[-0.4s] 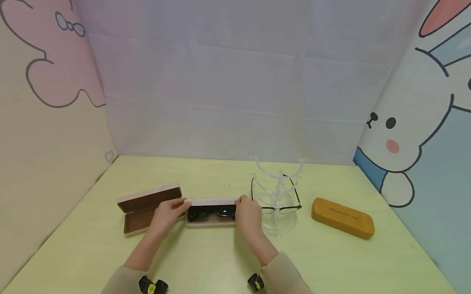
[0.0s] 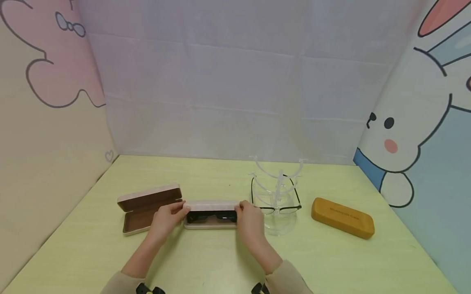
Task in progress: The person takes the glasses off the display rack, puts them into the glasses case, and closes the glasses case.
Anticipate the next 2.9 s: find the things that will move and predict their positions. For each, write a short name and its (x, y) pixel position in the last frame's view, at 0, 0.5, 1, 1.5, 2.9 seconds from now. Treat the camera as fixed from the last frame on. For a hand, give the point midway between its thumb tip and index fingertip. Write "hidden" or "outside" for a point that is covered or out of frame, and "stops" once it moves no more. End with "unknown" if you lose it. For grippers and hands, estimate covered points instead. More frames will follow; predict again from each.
white marbled glasses case: (211, 215) (212, 215) (212, 215) (213, 210) (214, 205)
left hand: (186, 204) (186, 209) (185, 216) (189, 214) (233, 200)
right hand: (235, 207) (235, 213) (236, 222) (234, 216) (266, 214)

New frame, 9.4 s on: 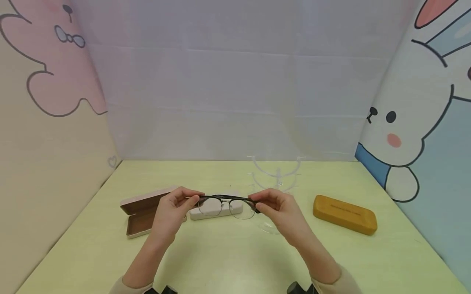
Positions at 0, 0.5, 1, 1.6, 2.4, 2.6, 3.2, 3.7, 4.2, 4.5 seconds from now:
black half-rim eyeglasses: (227, 204) (201, 208) (182, 209) (170, 211) (160, 214) (158, 214) (158, 217) stops
left hand: (199, 196) (175, 205) (158, 205) (144, 209) (132, 215) (132, 216) (133, 219) (129, 218) (122, 202) (123, 201)
right hand: (251, 203) (226, 204) (205, 205) (192, 201) (180, 204) (179, 204) (179, 205) (181, 202) (176, 188) (175, 195)

